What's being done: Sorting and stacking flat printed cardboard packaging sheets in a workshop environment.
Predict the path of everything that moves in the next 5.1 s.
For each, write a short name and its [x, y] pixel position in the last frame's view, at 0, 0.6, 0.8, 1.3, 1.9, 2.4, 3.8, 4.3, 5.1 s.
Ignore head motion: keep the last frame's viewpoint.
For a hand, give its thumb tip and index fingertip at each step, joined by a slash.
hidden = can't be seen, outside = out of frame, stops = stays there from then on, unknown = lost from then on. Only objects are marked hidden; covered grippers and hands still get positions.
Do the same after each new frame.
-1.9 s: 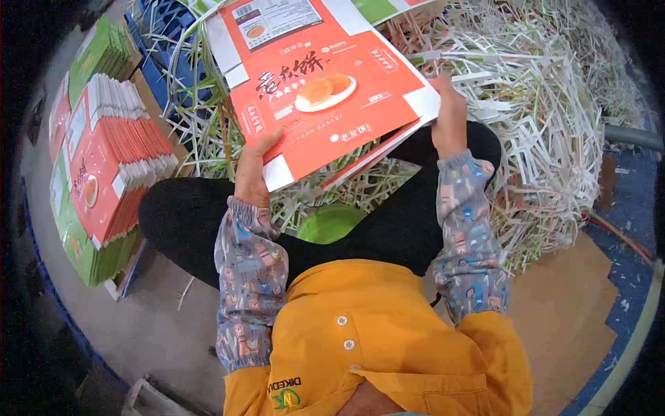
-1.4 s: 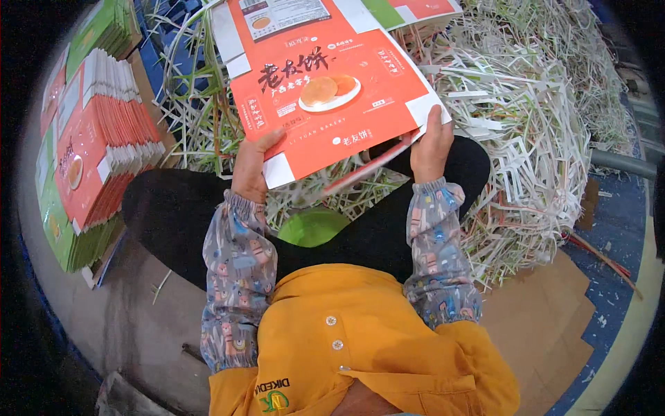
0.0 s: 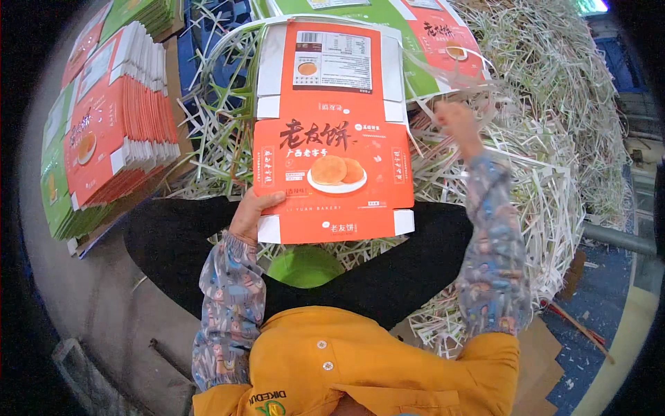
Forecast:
bundle of red carton blanks: [331, 133] [332, 132] [316, 133] [347, 141] [342, 139] [344, 157] [418, 152] [399, 136] [377, 95]
bunch of red and white trim strips: [457, 88] [464, 101] [461, 98] [487, 106] hidden hidden hidden hidden hidden
bunch of long white trim strips: [301, 20] [302, 19] [295, 18] [320, 26] [322, 30] [343, 41] [295, 25] stops
left hand: [282, 195]/[285, 178] [286, 198]/[286, 181] [272, 202]/[272, 186] [280, 211]/[285, 188] [278, 211]/[281, 189] [261, 233]/[267, 212] [320, 229]/[330, 203] [313, 188]/[303, 190] [256, 167]/[241, 140]
right hand: [440, 106]/[439, 109] [408, 121]/[410, 124] [445, 117]/[444, 116] [455, 122]/[460, 122] [429, 95]/[429, 72] [451, 72]/[454, 63] [542, 158]/[544, 144] [473, 132]/[481, 125] [487, 147]/[472, 122]

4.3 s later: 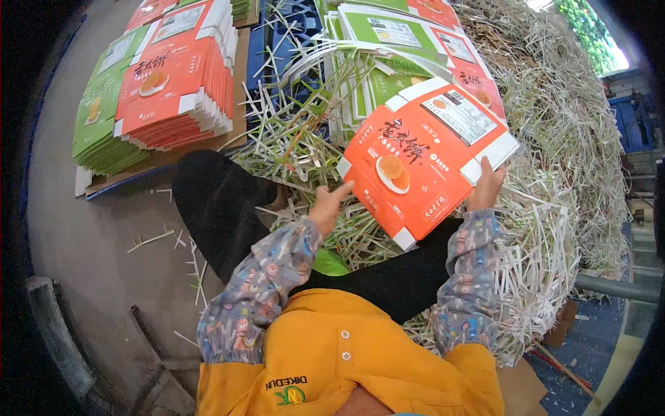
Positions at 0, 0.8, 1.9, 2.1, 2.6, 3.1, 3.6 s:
bundle of red carton blanks: [428, 154] [427, 110] [168, 8] [131, 31] [149, 66] [154, 69] [184, 46]
left hand: [351, 184]/[336, 189] [333, 138]/[322, 117] [115, 108]/[108, 102] [111, 91]/[105, 92] [149, 109]/[144, 119] [150, 122]/[133, 130] [223, 60]/[212, 48]
right hand: [486, 157]/[492, 154] [496, 166]/[486, 149] outside [296, 43]/[293, 48] [349, 149]/[346, 153] [353, 157]/[351, 161] [402, 94]/[416, 70]

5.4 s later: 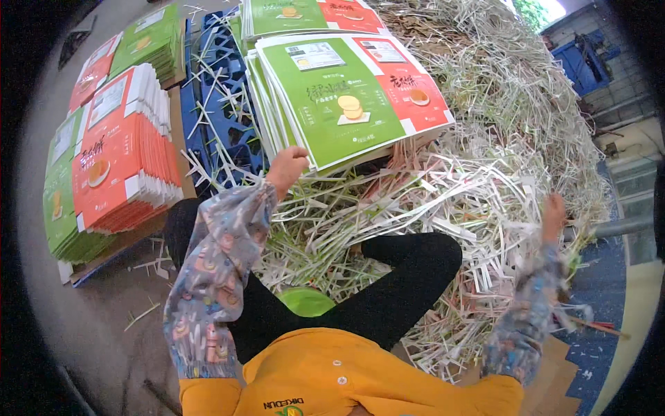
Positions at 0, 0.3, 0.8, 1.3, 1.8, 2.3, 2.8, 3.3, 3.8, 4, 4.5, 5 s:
bundle of green and red printed sheets: [359, 92] [349, 92] [345, 92] [337, 88] [336, 86] [334, 90] [335, 86] [331, 111] [320, 115] [314, 124] stops
left hand: [307, 161]/[307, 155] [306, 168]/[304, 161] [305, 170]/[305, 168] [297, 166]/[297, 161] [296, 155]/[299, 149] [300, 156]/[299, 148] [301, 136]/[302, 134] [283, 149]/[292, 153] [243, 159]/[243, 157] [229, 171]/[227, 171] [219, 183]/[221, 187] [228, 184]/[226, 180]
right hand: [547, 199]/[550, 194] [367, 171]/[366, 171] [334, 162]/[330, 165] [327, 164]/[323, 165] [338, 153]/[330, 154] [337, 155]/[333, 159] [341, 131]/[333, 132] [329, 186]/[323, 182] [374, 169]/[372, 170] [422, 146]/[421, 144] [424, 144]/[419, 145] [432, 139]/[427, 142]

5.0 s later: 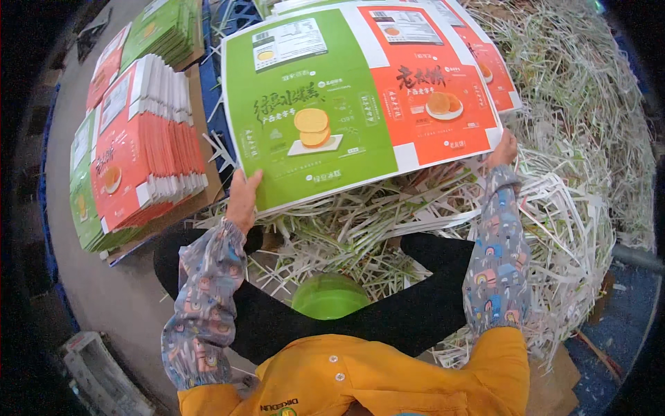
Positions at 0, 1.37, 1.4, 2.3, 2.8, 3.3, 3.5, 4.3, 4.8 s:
bundle of green and red printed sheets: [359, 102] [361, 116] [360, 115] [379, 124] [380, 114] [370, 113] [367, 112] [367, 109] [362, 118]
bunch of white edge trim strips: hidden hidden hidden hidden hidden [430, 196] [433, 197] [431, 202] [452, 226]
bunch of green and white trim strips: hidden hidden hidden hidden hidden [269, 160] [264, 161] [273, 163] [256, 164]
left hand: [257, 171]/[256, 165] [333, 210]/[333, 198] [336, 211]/[336, 198] [249, 101]/[241, 100] [279, 166]/[266, 164] [356, 223]/[355, 209] [357, 224]/[357, 207] [355, 230]/[359, 206] [342, 222]/[341, 201]
right hand: [508, 130]/[502, 132] [398, 200]/[392, 191] [397, 200]/[392, 191] [422, 209]/[415, 199] [417, 210]/[409, 198] [411, 207]/[401, 198] [418, 208]/[407, 194] [418, 207]/[407, 216] [416, 217]/[417, 214]

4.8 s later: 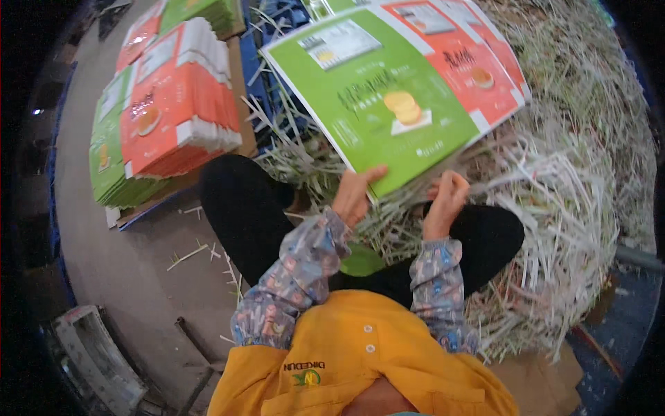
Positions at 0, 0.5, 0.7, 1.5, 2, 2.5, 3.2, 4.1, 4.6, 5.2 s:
bundle of green and red printed sheets: [407, 83] [413, 108] [413, 110] [421, 110] [418, 111] [430, 109] [426, 115] stops
bunch of green and white trim strips: [310, 112] [325, 144] [328, 146] [335, 141] [323, 132] [265, 141] [269, 157] [304, 178] stops
left hand: [385, 170]/[382, 155] [393, 204]/[396, 203] [389, 210]/[392, 217] [347, 144]/[349, 142] [342, 147]/[341, 150] [264, 161]/[254, 161] [398, 201]/[397, 203] [402, 210]/[408, 199] [406, 210]/[406, 195] [408, 207]/[407, 198]
right hand: [447, 174]/[447, 175] [429, 166]/[422, 158] [431, 163]/[425, 156] [453, 165]/[445, 158] [456, 169]/[447, 163] [477, 170]/[460, 162] [457, 170]/[449, 165] [453, 170]/[445, 166] stops

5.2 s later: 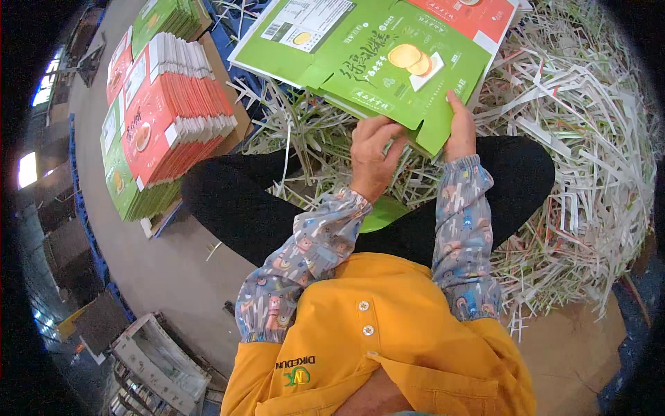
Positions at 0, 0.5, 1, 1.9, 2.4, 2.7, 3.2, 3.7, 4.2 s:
bundle of green and red printed sheets: [405, 42] [406, 40] [405, 41] [404, 41] [399, 37] [400, 37] [393, 30] [393, 26] [398, 25]
bunch of green and white trim strips: [288, 140] [296, 137] [298, 139] [290, 148] [293, 94] [268, 110] [281, 100] [262, 81] [248, 57]
left hand: [403, 141]/[399, 132] [404, 147]/[409, 134] [406, 144]/[409, 135] [316, 180]/[310, 177] [306, 88]/[309, 94] [277, 124]/[273, 128] [259, 65]/[267, 65] [263, 79]/[266, 76] [240, 52]/[241, 54]
right hand: [451, 92]/[443, 89] [453, 90]/[443, 87] [453, 91]/[442, 89] [458, 91]/[449, 89] [456, 92]/[447, 89] [460, 92]/[451, 90] [464, 92]/[451, 90] [476, 89]/[456, 87] [480, 96]/[470, 93]

